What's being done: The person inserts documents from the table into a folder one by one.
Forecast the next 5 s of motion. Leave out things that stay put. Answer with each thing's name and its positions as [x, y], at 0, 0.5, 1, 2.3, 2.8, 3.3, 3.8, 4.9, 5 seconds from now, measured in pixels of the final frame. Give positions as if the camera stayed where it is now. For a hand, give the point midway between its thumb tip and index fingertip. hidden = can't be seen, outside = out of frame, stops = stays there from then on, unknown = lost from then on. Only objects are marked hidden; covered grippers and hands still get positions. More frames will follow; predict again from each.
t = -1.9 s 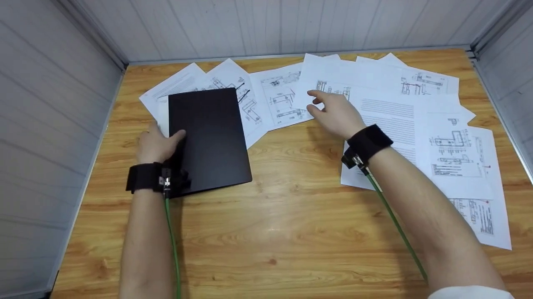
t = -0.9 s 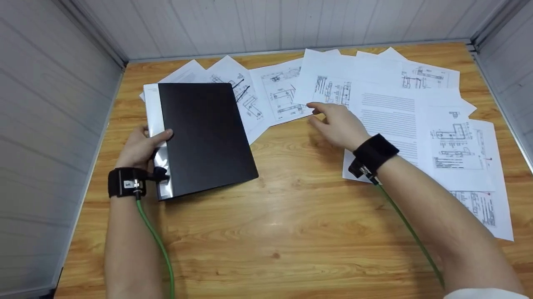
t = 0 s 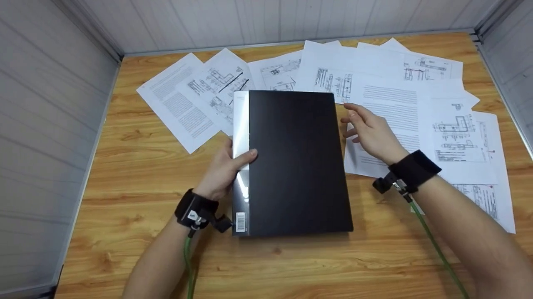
black folder: [291, 161] [300, 170] [300, 169] [304, 172] [304, 172] [304, 172] [305, 165] [281, 168] [275, 170]
left hand: [249, 144] [264, 150] [261, 150] [268, 149] [268, 149] [269, 148] [266, 137] [288, 166] [270, 164]
right hand: [343, 106] [343, 114] [341, 116] [343, 132] [343, 131] [344, 132] [340, 118] [295, 143] [295, 153]

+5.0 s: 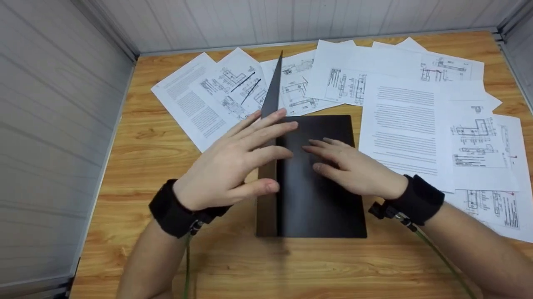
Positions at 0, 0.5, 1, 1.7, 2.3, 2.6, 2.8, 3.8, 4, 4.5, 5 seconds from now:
black folder: [287, 172] [258, 172] [256, 175] [267, 175] [271, 175] stops
left hand: [284, 167] [184, 163] [170, 182] [180, 190] [207, 184] [266, 169] [273, 167] [273, 169] unknown
right hand: [307, 154] [323, 157] [334, 141] [351, 144] [351, 151] [299, 164] [285, 171] [283, 180] stops

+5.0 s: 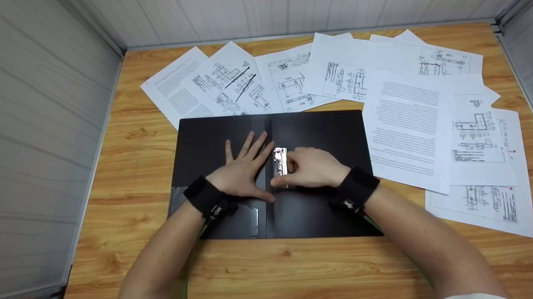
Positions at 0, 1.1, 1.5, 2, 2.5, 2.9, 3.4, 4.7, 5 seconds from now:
left hand: [271, 169] [273, 149] [268, 155] [275, 153] [268, 145] [272, 160] unknown
right hand: [281, 177] [290, 178] [295, 180] [295, 180] [295, 179] [305, 159] [428, 98] [445, 108] [456, 117]

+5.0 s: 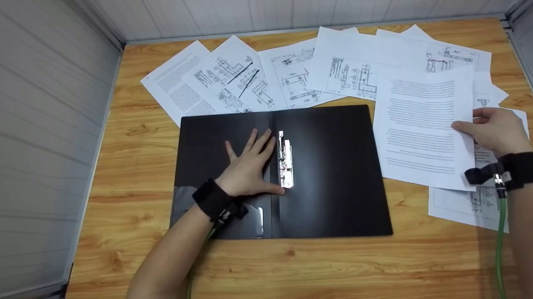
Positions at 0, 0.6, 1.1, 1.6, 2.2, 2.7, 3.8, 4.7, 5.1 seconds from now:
printed text sheet: [423, 125] [426, 112] [428, 99] [352, 152] [335, 163] [334, 168] stops

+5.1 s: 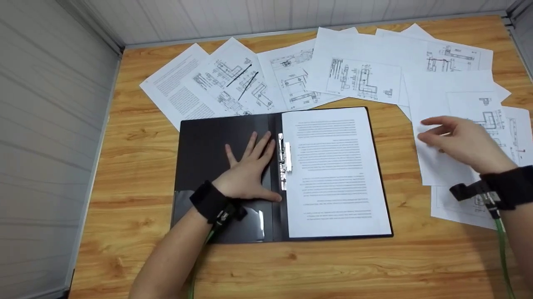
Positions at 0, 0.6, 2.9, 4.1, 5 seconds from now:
sheet with L-shaped part drawing: [464, 125] [464, 125] [465, 100] [339, 169] [337, 171]
right hand: [417, 128] [493, 114] [486, 107] [364, 163] [355, 165]

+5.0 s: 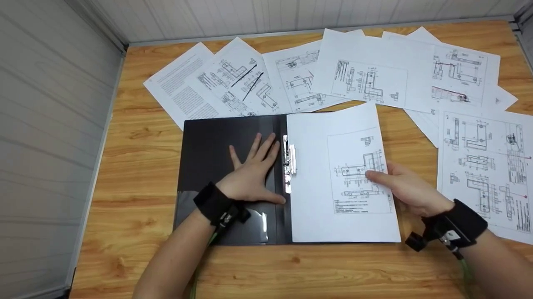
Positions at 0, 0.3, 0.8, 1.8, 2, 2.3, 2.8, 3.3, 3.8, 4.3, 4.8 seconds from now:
drawing sheet with two thick black lines: [247, 84] [247, 84] [247, 84] [247, 84] [247, 84] [247, 84] [245, 85] [245, 86] [241, 83] [237, 78] hidden
right hand: [360, 169] [363, 166] [390, 158] [388, 149] [378, 148] [371, 150] [366, 153] [366, 152] [361, 152] [361, 153] unknown

